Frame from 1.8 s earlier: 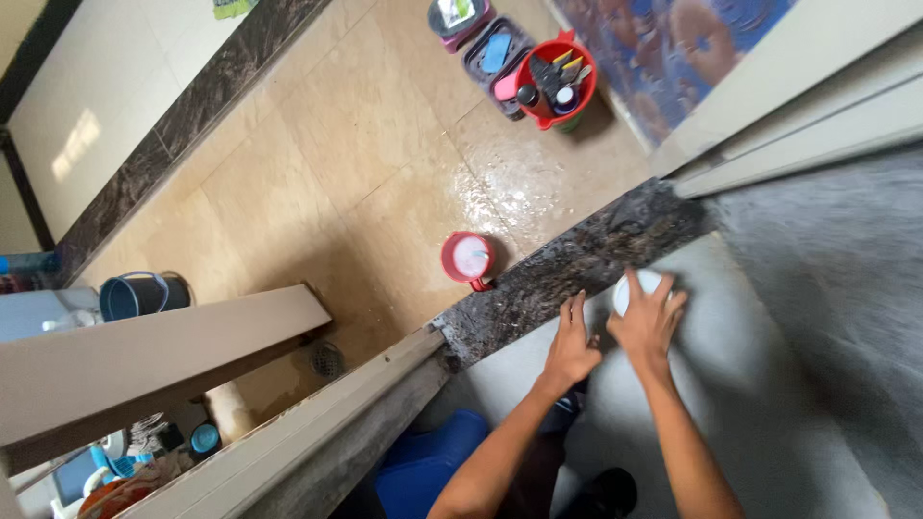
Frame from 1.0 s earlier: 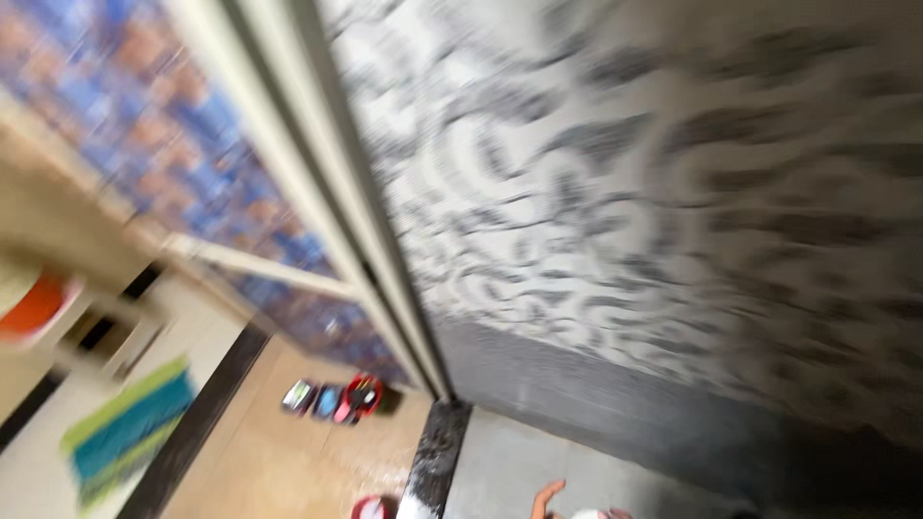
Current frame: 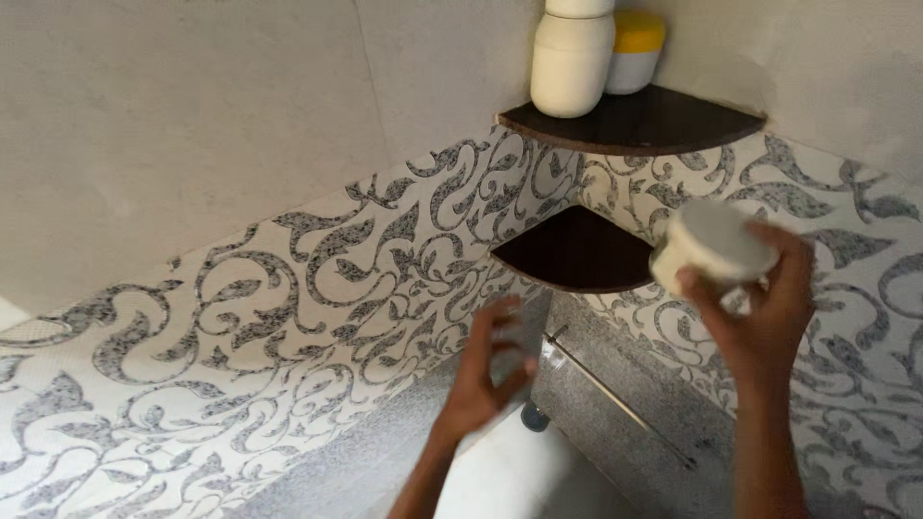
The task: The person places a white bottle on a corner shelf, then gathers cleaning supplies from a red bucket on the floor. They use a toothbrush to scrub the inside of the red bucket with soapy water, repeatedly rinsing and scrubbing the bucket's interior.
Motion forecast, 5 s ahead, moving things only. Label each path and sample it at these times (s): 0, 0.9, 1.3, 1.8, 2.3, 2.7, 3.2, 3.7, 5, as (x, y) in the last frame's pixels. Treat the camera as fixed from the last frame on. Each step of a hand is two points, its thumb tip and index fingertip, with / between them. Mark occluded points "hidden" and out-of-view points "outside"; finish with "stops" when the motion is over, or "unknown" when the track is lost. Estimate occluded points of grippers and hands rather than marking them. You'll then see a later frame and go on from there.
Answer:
small white tub: (711, 252) (796, 99) (871, 87) outside (921, 78) (902, 104) hidden hidden hidden
large white bottle: (571, 55) outside outside outside outside outside hidden hidden hidden
small red bucket: (62, 415) (62, 415) (62, 415) (62, 415) (62, 415) (62, 415) (62, 415) (62, 415) (26, 404)
left hand: (537, 362)/(515, 298) (807, 140)/(771, 60) (862, 141)/(863, 36) (877, 120)/(909, 40) (880, 122)/(914, 35) (866, 189)/(850, 78) (429, 395)/(452, 363) (274, 450)/(285, 416) (30, 424)/(44, 420)
right hand: (688, 280)/(758, 234) (857, 92)/outside outside outside outside outside (439, 387)/(464, 353) (284, 449)/(296, 415) (202, 441)/(206, 444)

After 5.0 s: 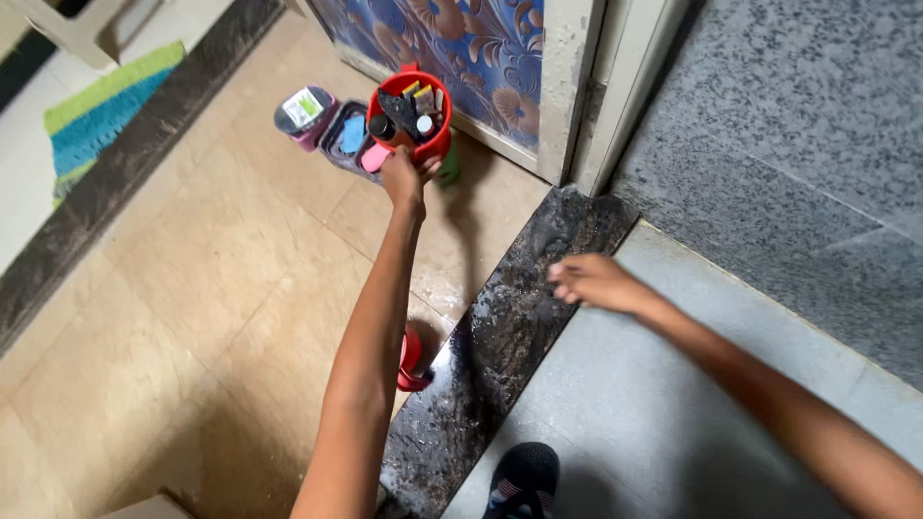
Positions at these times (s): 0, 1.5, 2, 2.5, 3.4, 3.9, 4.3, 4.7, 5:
small red bucket: (410, 115) (688, 341) (683, 333) stops
orange tube with black cap: (387, 133) (664, 342) (655, 361) (547, 245) (589, 211) stops
dark scrub pad: (397, 110) (397, 110) (397, 110) (397, 110) (648, 325) (656, 324) (625, 301) (588, 187) (612, 190)
left hand: (407, 143)/(416, 144) (638, 365)/(637, 315) (645, 383)/(646, 322) (549, 243)/(542, 243) (620, 288)/(632, 276) (636, 328)/(626, 293) (619, 303)/(618, 295) (588, 199)/(586, 220) (589, 264)/(587, 261)
right hand: (557, 277)/(553, 277) (659, 368)/(668, 329) (683, 371)/(692, 341) (684, 393)/(690, 368) (654, 339)/(651, 306) (688, 323)/(683, 317) (691, 340)/(697, 328) (691, 366)/(695, 355) (712, 360)/(714, 353)

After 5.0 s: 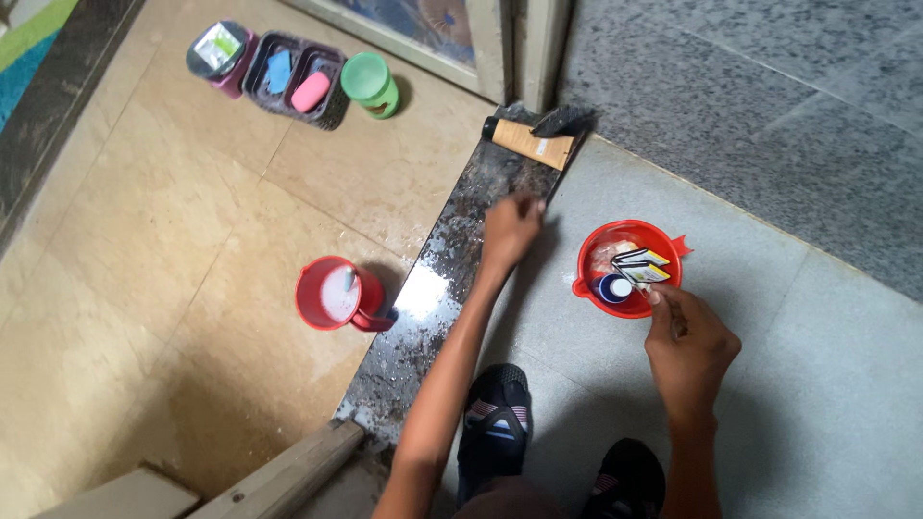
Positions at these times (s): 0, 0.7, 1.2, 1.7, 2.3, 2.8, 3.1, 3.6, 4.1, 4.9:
dark scrub pad: (562, 121) (613, 200) (545, 122) stops
strip of sachets: (642, 265) (642, 265) (642, 265) (644, 267) (651, 263) (657, 274) (635, 282) (613, 267) (603, 282) (544, 223)
left hand: (540, 203)/(537, 200) (599, 222)/(614, 169) (549, 127)/(514, 109) (581, 209)/(587, 199) (620, 275)/(625, 222) (597, 264)/(614, 228) (621, 298)/(621, 264) (610, 291)/(609, 251) (614, 316)/(622, 247) (546, 226)/(533, 216)
right hand: (657, 293)/(659, 285) (684, 291)/(690, 282) (685, 290)/(689, 282) (651, 287)/(667, 257) (684, 280)/(705, 271) (676, 285)/(684, 276) (656, 290)/(675, 280) (629, 295)/(636, 280) (629, 294)/(637, 284) (637, 302)/(647, 289)

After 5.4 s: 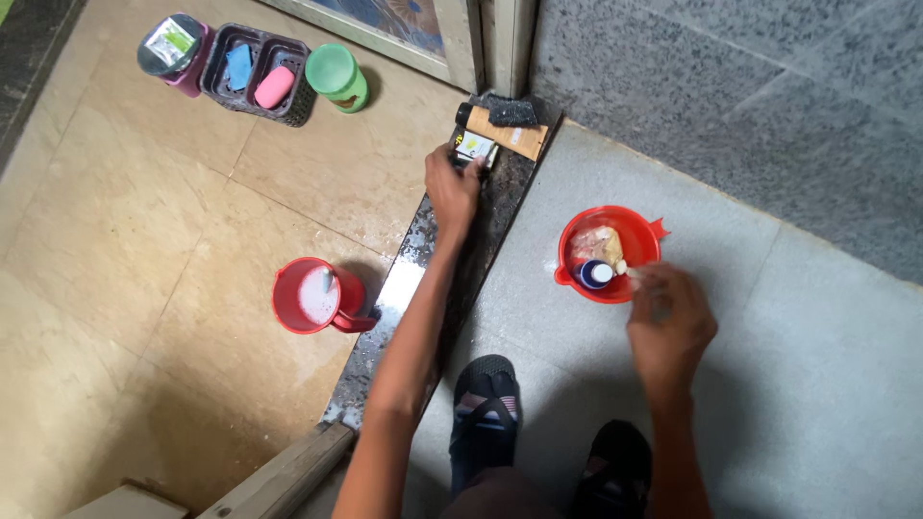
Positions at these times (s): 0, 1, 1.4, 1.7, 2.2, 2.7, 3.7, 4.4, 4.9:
blue bottle with white cap: (597, 274) (593, 299) (493, 259) (459, 224) (470, 174) stops
small white plastic spoon: (629, 271) (629, 271) (629, 271) (629, 271) (629, 271) (632, 278) (561, 272) (547, 275) (473, 244)
crumpled clear plastic bag: (597, 245) (597, 245) (597, 245) (597, 245) (597, 245) (597, 245) (597, 245) (597, 245) (585, 264)
left hand: (481, 162)/(456, 153) (590, 322)/(585, 269) (517, 282)/(485, 250) (481, 231)/(449, 209) (469, 211)/(445, 178) (589, 275)/(571, 239) (555, 267)/(551, 256) (535, 276)/(535, 263) (449, 259)/(454, 247)
right hand: (637, 283)/(647, 271) (608, 306)/(612, 278) (561, 352)/(568, 326) (550, 355)/(552, 331) (599, 323)/(602, 309) (640, 280)/(648, 285) (581, 299)/(585, 292) (591, 292)/(596, 282) (587, 278)/(607, 247)

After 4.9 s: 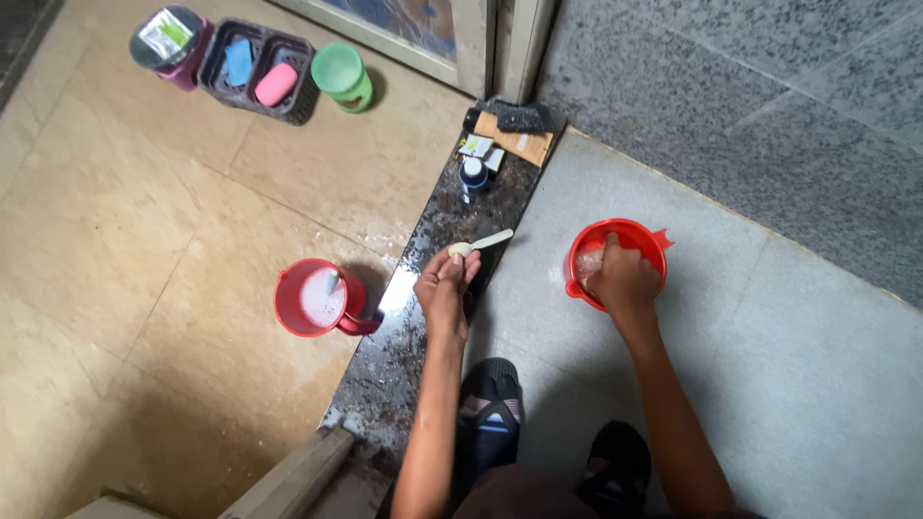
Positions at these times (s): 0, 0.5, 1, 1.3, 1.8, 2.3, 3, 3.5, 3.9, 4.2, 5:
small red bucket: (616, 264) (616, 264) (616, 264) (616, 264) (616, 264) (639, 286) (634, 296) (594, 283) (597, 284) (591, 279) (680, 292)
small white plastic spoon: (480, 244) (468, 236) (470, 195) (459, 188) stops
crumpled clear plastic bag: (591, 264) (606, 224) (517, 158) (523, 160) (535, 172) stops
left hand: (457, 259)/(461, 246) (446, 253)/(450, 245) (441, 188)/(443, 184) (437, 190)/(436, 182) (487, 251)/(493, 243) (585, 302)/(594, 260) (589, 318)/(587, 274) (567, 300)/(558, 268) (564, 304)/(551, 274) (564, 299)/(552, 271) (363, 286)/(336, 286)
right hand: (590, 278)/(611, 247) (630, 230)/(638, 209) (531, 163)/(536, 140) (544, 179)/(543, 151) (654, 245)/(648, 239) (669, 316)/(680, 296) (590, 293)/(596, 299) (595, 216)/(598, 223) (544, 150)/(540, 141) (622, 229)/(622, 227) (692, 325)/(716, 316)

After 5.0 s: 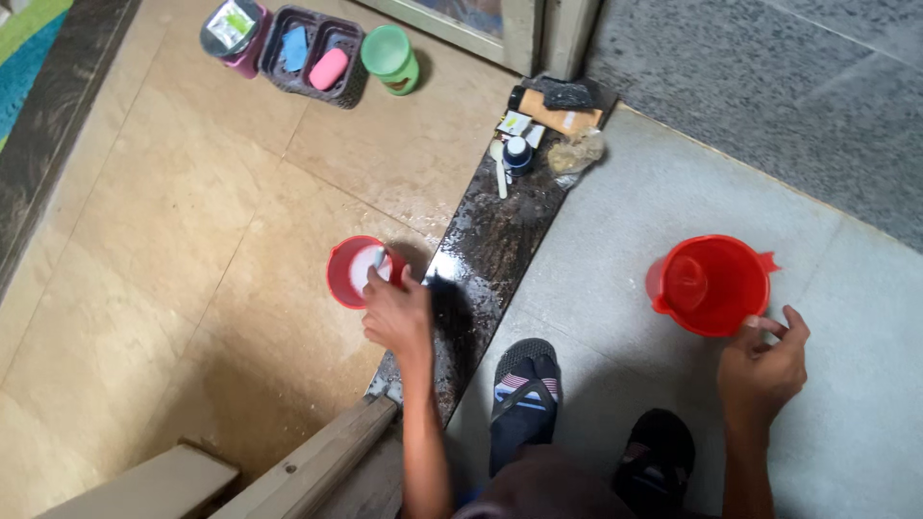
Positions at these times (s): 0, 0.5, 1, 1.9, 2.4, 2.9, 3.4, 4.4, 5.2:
small red bucket: (711, 285) (711, 285) (711, 285) (711, 285) (711, 285) (763, 285) (718, 280) (711, 276) (711, 248)
pinkish-red plastic mug: (363, 272) (409, 258) (494, 249) (505, 251) (504, 247) (524, 233) stops
blue and white toothbrush: (379, 259) (379, 259) (379, 259) (512, 260) (568, 275) (772, 324) (675, 316) (697, 274) (651, 283)
left hand: (403, 269)/(378, 269) (432, 293)/(428, 278) (501, 305)/(508, 285) (504, 309)/(509, 282) (510, 301)/(509, 270) (708, 288)/(682, 256) (660, 281)/(671, 253) (671, 259)/(678, 241) (668, 232)/(692, 213)
right hand: (753, 320)/(782, 311) (728, 321)/(763, 304) (709, 306)/(726, 281) (531, 282)/(535, 268) (626, 291)/(604, 292) (824, 382)/(800, 367) (711, 325)/(720, 314) (729, 300)/(735, 294) (671, 302)/(678, 315)

